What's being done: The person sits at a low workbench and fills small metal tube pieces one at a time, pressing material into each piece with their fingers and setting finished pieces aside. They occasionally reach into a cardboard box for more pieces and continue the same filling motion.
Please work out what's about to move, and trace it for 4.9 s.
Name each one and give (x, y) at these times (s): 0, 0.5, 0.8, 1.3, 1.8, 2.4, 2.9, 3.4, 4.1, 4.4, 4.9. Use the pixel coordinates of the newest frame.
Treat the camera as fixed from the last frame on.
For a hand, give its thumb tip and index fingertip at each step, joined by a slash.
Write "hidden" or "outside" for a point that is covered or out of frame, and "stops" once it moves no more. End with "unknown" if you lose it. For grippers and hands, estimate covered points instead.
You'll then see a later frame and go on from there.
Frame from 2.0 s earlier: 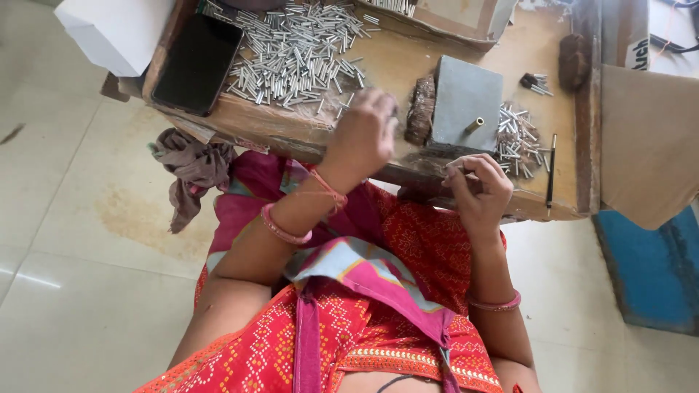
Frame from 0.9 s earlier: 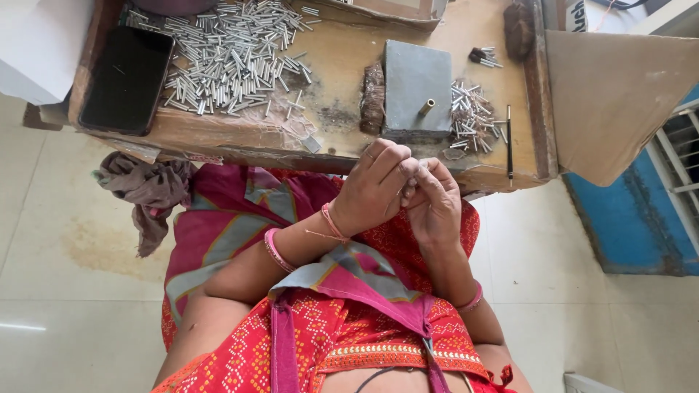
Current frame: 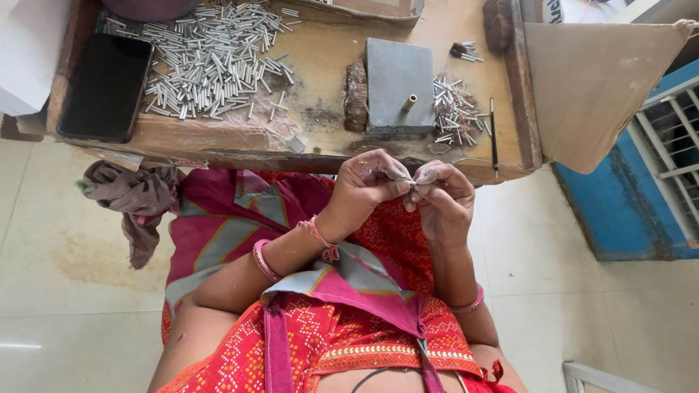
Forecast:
tuft of brown bristles: hidden hidden hidden hidden hidden hidden hidden hidden hidden (354, 105) (372, 151)
left hand: (406, 186)/(395, 180) (406, 187)/(395, 182) (405, 185)/(400, 180) (414, 190)/(405, 193) (414, 191)/(405, 191) (412, 187)/(404, 185) (407, 179)/(395, 183) (360, 140)/(349, 93) (341, 114)/(346, 90) (349, 111)/(346, 102) (365, 156)/(370, 135)
right hand: (428, 185)/(427, 179) (417, 188)/(420, 181) (419, 190)/(428, 174) (419, 191)/(429, 188) (419, 192)/(427, 187) (417, 189)/(423, 185) (417, 171)/(420, 167) (449, 112)/(453, 112) (359, 114)/(360, 102) (357, 112)/(359, 104) (392, 147)/(390, 143)

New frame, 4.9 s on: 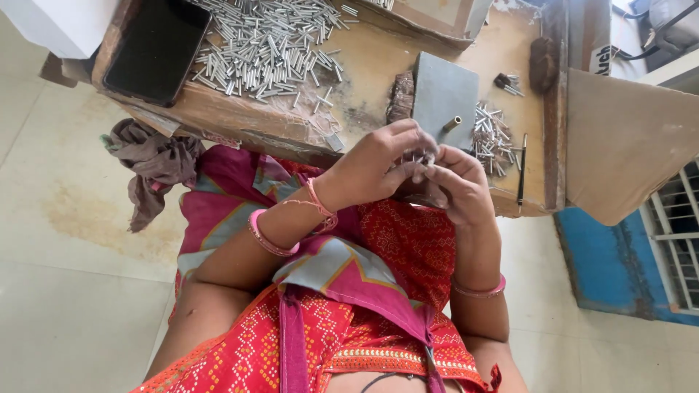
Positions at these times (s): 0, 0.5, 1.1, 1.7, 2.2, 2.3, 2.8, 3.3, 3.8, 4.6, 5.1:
small silver metal tube: (328, 94) (328, 94) (328, 94) (328, 94) hidden hidden hidden hidden (448, 205) (441, 206) (438, 206)
tuft of brown bristles: (419, 163) (435, 175) (380, 125) (409, 164) (441, 174) (438, 173) (431, 178) (439, 197) (453, 208) (447, 210) (444, 208)
left hand: (416, 167)/(427, 148) (421, 174)/(432, 164) (370, 122)/(369, 116) (408, 166)/(406, 164) (320, 99)/(328, 95) (321, 93)/(329, 86) (400, 160)/(416, 151) (437, 205)/(450, 187) (437, 211)/(452, 205) (438, 210)/(428, 202) (433, 209)/(424, 203)
right hand: (436, 162)/(435, 158) (437, 178)/(449, 172) (414, 153)/(418, 149) (410, 176)/(420, 163) (441, 171)/(442, 167) (439, 171)/(440, 167) (437, 181)/(437, 176) (451, 195)/(444, 194) (456, 211)/(455, 202) (454, 209)/(458, 204) (447, 209)/(452, 204)

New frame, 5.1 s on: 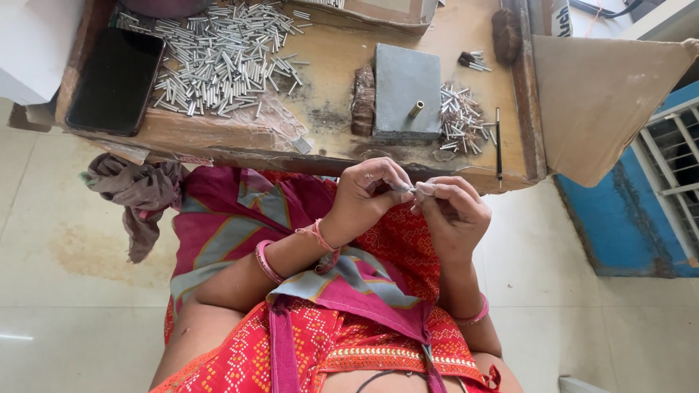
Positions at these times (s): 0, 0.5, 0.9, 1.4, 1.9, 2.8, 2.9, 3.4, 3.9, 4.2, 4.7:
small silver metal tube: (412, 190) (415, 193) (417, 193) (416, 195) (412, 198) (380, 164) (376, 165) (335, 143) (364, 166) (376, 177) (385, 197)
left hand: (408, 194)/(398, 189) (408, 190)/(401, 187) (411, 188)/(403, 194) (412, 198)/(403, 194) (411, 193)/(399, 198) (380, 158)/(367, 164) (375, 158)/(362, 164) (335, 137)/(326, 142) (364, 155)/(355, 163) (381, 167)/(371, 177) (397, 182)/(381, 187)
right hand: (420, 192)/(424, 186) (420, 196)/(427, 179) (420, 202)/(432, 180) (422, 197)/(429, 190) (411, 203)/(425, 185) (401, 175)/(407, 169) (390, 168)/(393, 162) (358, 157)/(357, 147) (371, 171)/(381, 145) (387, 181)/(394, 173) (398, 190)/(407, 192)

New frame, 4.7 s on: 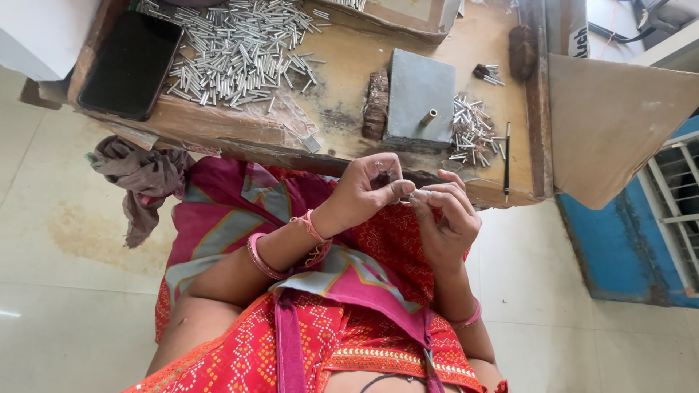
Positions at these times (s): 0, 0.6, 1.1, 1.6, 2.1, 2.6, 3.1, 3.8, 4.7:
small silver metal tube: (405, 200) (413, 191) (406, 201) (410, 198) (419, 205) (426, 203) (430, 206) stops
left hand: (412, 187)/(395, 190) (410, 184)/(397, 185) (411, 188)/(400, 190) (409, 187)/(400, 191) (419, 195)/(406, 201) (425, 193)/(411, 201) (427, 202)/(410, 203) (426, 207)/(413, 207) (427, 200)/(411, 210)
right hand: (413, 195)/(422, 197) (419, 197)/(423, 195) (401, 208)/(404, 204) (398, 211)/(399, 210) (419, 208)/(426, 200) (428, 205)/(435, 203) (429, 205)/(437, 208) (433, 210)/(439, 211) (430, 214)/(437, 214)

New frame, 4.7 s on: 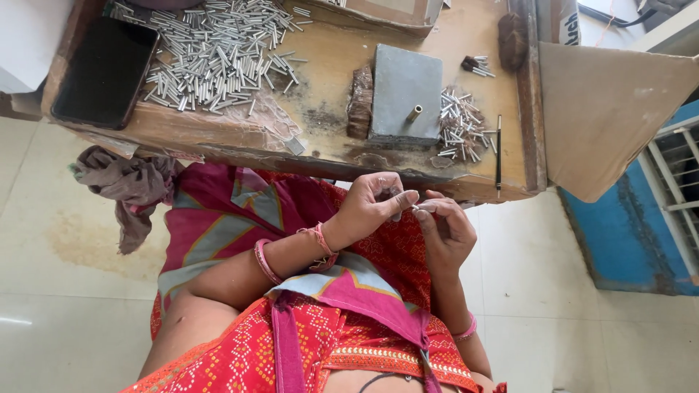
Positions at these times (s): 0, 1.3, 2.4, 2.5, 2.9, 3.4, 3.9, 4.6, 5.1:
small silver metal tube: (416, 206) (415, 207) (404, 206) (405, 189) (439, 116) stops
tuft of brown bristles: hidden hidden hidden hidden hidden hidden (353, 115) (376, 150) (377, 186)
left hand: (414, 195)/(398, 206) (410, 207)/(396, 208) (402, 218)/(388, 202) (396, 200)/(388, 185) (353, 135)/(351, 92) (332, 130)/(343, 95) (350, 120)/(349, 111) (352, 155)/(365, 126) (367, 183)/(369, 179)
right hand: (418, 209)/(424, 210) (418, 207)/(422, 203) (410, 214)/(407, 211) (417, 193)/(416, 189) (441, 126)/(442, 121) (360, 127)/(359, 116) (361, 121)/(361, 112) (388, 151)/(385, 146) (383, 196)/(379, 188)

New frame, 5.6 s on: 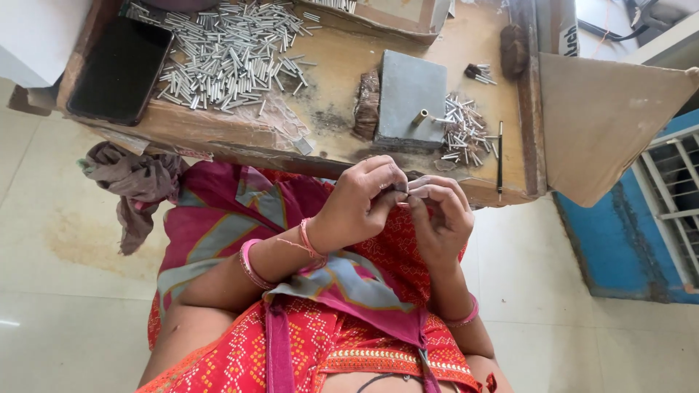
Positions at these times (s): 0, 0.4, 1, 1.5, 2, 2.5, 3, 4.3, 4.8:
tuft of brown bristles: (402, 196) (409, 198) (400, 181) (401, 174) (401, 171) (403, 168) (401, 169) (394, 178) (400, 193)
right hand: (412, 196)/(418, 189) (426, 190)/(430, 189) (408, 175)/(414, 170) (398, 175)/(403, 164) (396, 183)/(402, 166) (396, 183)/(401, 168) (397, 183)/(401, 168) (394, 192)/(407, 169) (403, 198)/(410, 192)

